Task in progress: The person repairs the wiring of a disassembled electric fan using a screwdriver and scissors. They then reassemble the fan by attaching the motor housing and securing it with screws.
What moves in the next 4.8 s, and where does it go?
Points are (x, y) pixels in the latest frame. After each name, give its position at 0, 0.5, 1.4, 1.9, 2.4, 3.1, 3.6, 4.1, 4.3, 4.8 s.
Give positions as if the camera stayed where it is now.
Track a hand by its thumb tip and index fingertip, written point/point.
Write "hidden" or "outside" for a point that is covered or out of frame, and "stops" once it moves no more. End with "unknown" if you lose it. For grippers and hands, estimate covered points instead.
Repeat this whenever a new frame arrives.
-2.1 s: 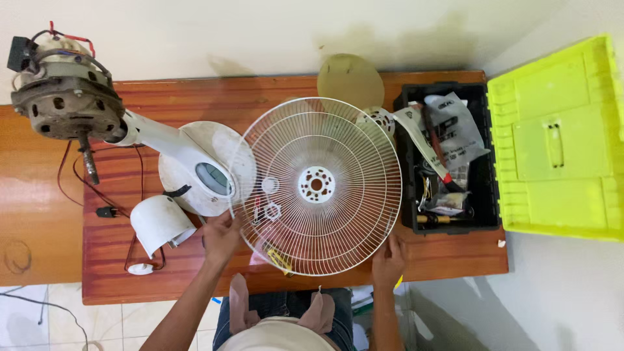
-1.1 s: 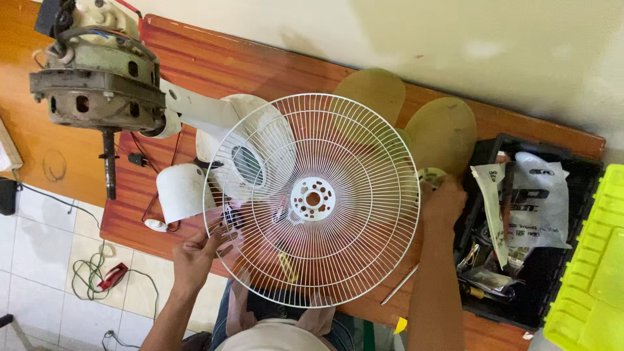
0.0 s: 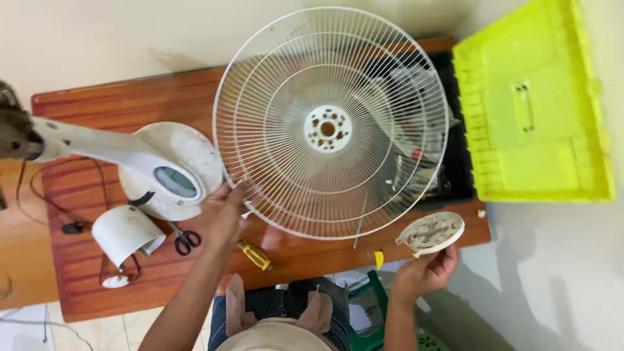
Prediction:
white wire fan grille: (328, 128) (373, 126) stops
round white slotted motor cover plate: (431, 233) (380, 224) (289, 216) (300, 207) (246, 245) (316, 210) (279, 227) (125, 133) (117, 144) (116, 172)
white fan stand with motor: (102, 146) (102, 146) (103, 152) (108, 147) (49, 132) (42, 130) (90, 142) (95, 153) (78, 155) (78, 155)
left hand: (244, 186)/(249, 180) (309, 185)/(312, 176) (100, 149)/(50, 139) (110, 135)/(66, 135) (48, 123)/(27, 123) (31, 117)/(4, 113) (88, 132)/(60, 129) (105, 146)/(80, 134) outside outside
right hand: (433, 247)/(443, 238) (389, 234)/(395, 219) (297, 199)/(287, 200) (306, 197)/(295, 194) (252, 235)/(242, 236) (319, 202)/(314, 199) (289, 216)/(278, 212) (131, 151)/(132, 129) (114, 165)/(114, 131) (104, 199)/(115, 172)

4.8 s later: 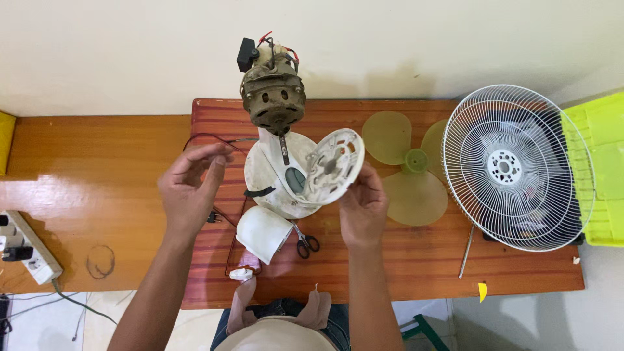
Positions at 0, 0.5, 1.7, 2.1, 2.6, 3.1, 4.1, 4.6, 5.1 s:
round white slotted motor cover plate: (332, 167) (334, 175) (307, 197) (302, 200) (301, 197) (312, 174) (294, 152) (275, 147) (267, 120)
white plastic motor housing: (263, 233) (269, 228) (209, 36) (234, 46) (248, 70) (252, 78) (259, 82) (258, 81) (257, 73)
left hand: (222, 161)/(221, 148) (279, 258)/(249, 208) (206, 92)/(156, 18) (221, 101)/(187, 12) (233, 131)/(202, 25) (251, 131)/(200, 38) (251, 140)/(209, 48) (247, 140)/(210, 46) (236, 143)/(211, 42)
right hand: (338, 185)/(349, 165) (342, 189)/(347, 172) (328, 200)/(324, 185) (320, 202)/(318, 187) (316, 200)/(316, 185) (317, 191)/(327, 171) (291, 171)/(305, 155) (263, 165)/(284, 154) (258, 138)/(277, 123)

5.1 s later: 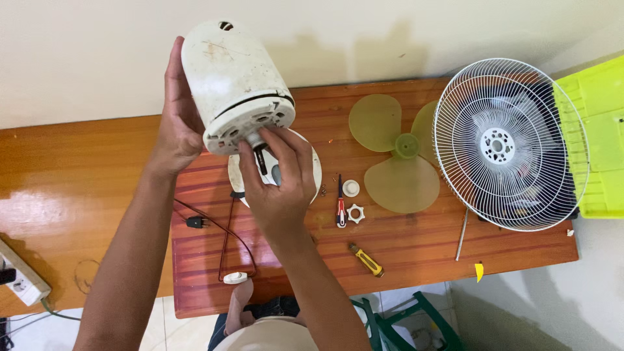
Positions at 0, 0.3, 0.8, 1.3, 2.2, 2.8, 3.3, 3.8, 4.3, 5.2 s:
round white slotted motor cover plate: (250, 125) (251, 121) (250, 120) (253, 114) (260, 116) (269, 115) (269, 117) (269, 118) (260, 120) (261, 113)
white fan stand with motor: (268, 161) (268, 161) (268, 161) (268, 161) (290, 144) (288, 145) (287, 150) (285, 152) (278, 152) (277, 150)
white plastic motor housing: (234, 71) (235, 69) (237, 66) (237, 63) (245, 62) (254, 62) (253, 65) (250, 66) (245, 68) (245, 63)
left hand: (218, 153)/(178, 39) (203, 148)/(181, 38) (199, 98)/(184, 33) (239, 145)/(177, 39) (241, 143)/(172, 51) (246, 135)/(203, 62) (250, 135)/(202, 59) (253, 138)/(200, 63) (249, 151)/(194, 59) (245, 150)/(199, 59)
right hand: (242, 146)/(261, 128) (246, 140)/(266, 127) (245, 138)/(261, 126) (255, 135)/(267, 119) (288, 113)/(283, 86) (297, 108)/(292, 81) (295, 104)/(290, 81) (296, 107)/(295, 86) (283, 126)/(286, 77) (278, 128)/(280, 63)

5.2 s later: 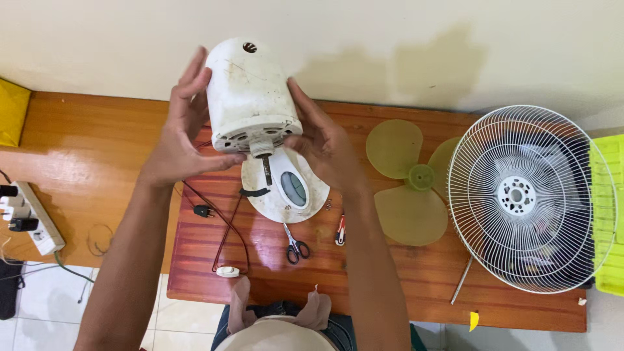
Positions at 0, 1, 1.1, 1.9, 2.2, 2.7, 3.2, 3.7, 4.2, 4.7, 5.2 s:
round white slotted motor cover plate: (257, 133) (270, 129) stops
white plastic motor housing: (250, 82) (270, 80) (264, 82) stops
red-handled screwdriver: (351, 230) (351, 230) (351, 230) (351, 230) (351, 230) (351, 230) (351, 230) (351, 230) (335, 228) (299, 272) (284, 266)
small metal screw: hidden hidden hidden hidden hidden hidden (303, 217) (282, 222) (263, 204) (249, 169) (250, 166)
left hand: (244, 160)/(210, 70) (249, 149)/(221, 45) (245, 150)/(201, 44) (250, 210)/(240, 192) (254, 224)/(247, 210) (287, 231)/(284, 218) (297, 217)/(303, 213) (274, 226)/(281, 223) (254, 208)/(264, 203) (241, 173)/(253, 165) (241, 166)/(252, 157)
right hand: (280, 144)/(292, 81) (294, 132)/(303, 83) (310, 140)/(318, 96) (345, 201)/(345, 194) (334, 207)/(333, 204) (330, 206)/(332, 204) (310, 222)/(312, 216) (298, 229)/(298, 222) (334, 226)/(337, 209) (300, 247)/(302, 226) (282, 241)/(290, 221)

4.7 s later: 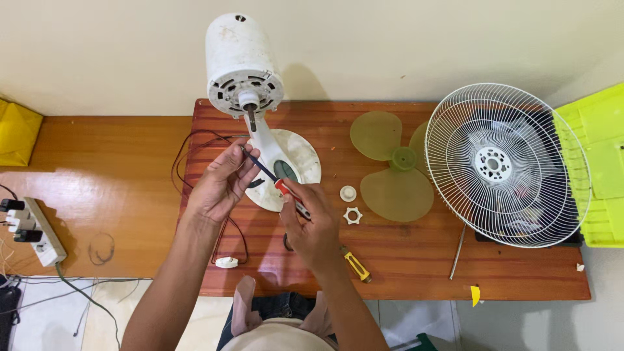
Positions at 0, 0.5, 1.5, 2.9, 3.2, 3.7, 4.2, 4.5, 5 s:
red-handled screwdriver: (280, 185) (265, 186) (261, 125) (239, 116) (247, 117) (240, 106) (241, 112) (239, 110) (243, 115)
small metal screw: (241, 147) (242, 141) (248, 86) stops
left hand: (234, 150)/(245, 144) (233, 140)/(243, 134) (242, 86)/(251, 94) (245, 106)/(257, 125) (248, 109)/(267, 116) (246, 102)/(259, 118) (240, 103)/(261, 113) (243, 100)/(255, 114) (240, 104)/(264, 112)
right hand: (287, 198)/(288, 180) (271, 195)/(277, 177) (256, 147)/(263, 126) (238, 150)/(263, 122) (251, 149)/(266, 130) (238, 161)/(259, 134) (245, 147)/(254, 124) (244, 151)/(251, 128) (245, 149)/(257, 127)

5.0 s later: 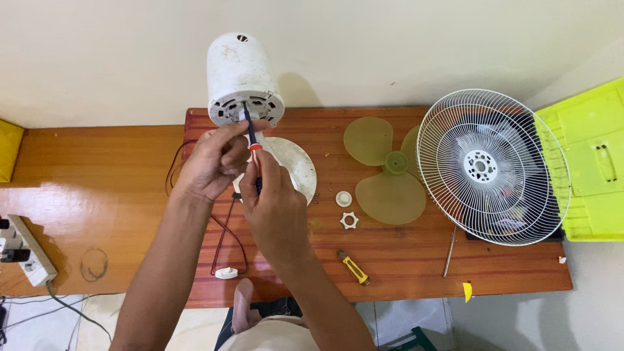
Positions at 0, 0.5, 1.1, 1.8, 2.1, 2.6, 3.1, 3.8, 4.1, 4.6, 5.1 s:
red-handled screwdriver: (254, 147) (263, 158) (324, 196) (314, 183) (296, 180) (259, 189) (261, 188) (241, 168) (233, 164) (227, 167) (219, 163)
small metal screw: hidden hidden hidden (283, 173) (267, 164) (230, 143) (231, 146) (230, 119) (224, 115) (228, 115) (223, 113)
left hand: (239, 122)/(263, 128) (253, 130)/(268, 136) (279, 200)/(283, 199) (277, 179)/(284, 177) (257, 171)/(269, 168) (221, 145)/(236, 147) (223, 145)/(235, 150) (221, 123)/(233, 127) (215, 119)/(228, 124) (221, 133)/(239, 147) (217, 129)/(231, 145)
right hand: (246, 167)/(258, 145) (264, 182)/(268, 157) (318, 199)/(321, 198) (293, 179)/(294, 174) (270, 169)/(270, 161) (255, 198)/(254, 170) (260, 194)/(257, 175) (231, 175)/(240, 163) (223, 168)/(234, 157) (228, 162)/(232, 156) (222, 166)/(220, 170)

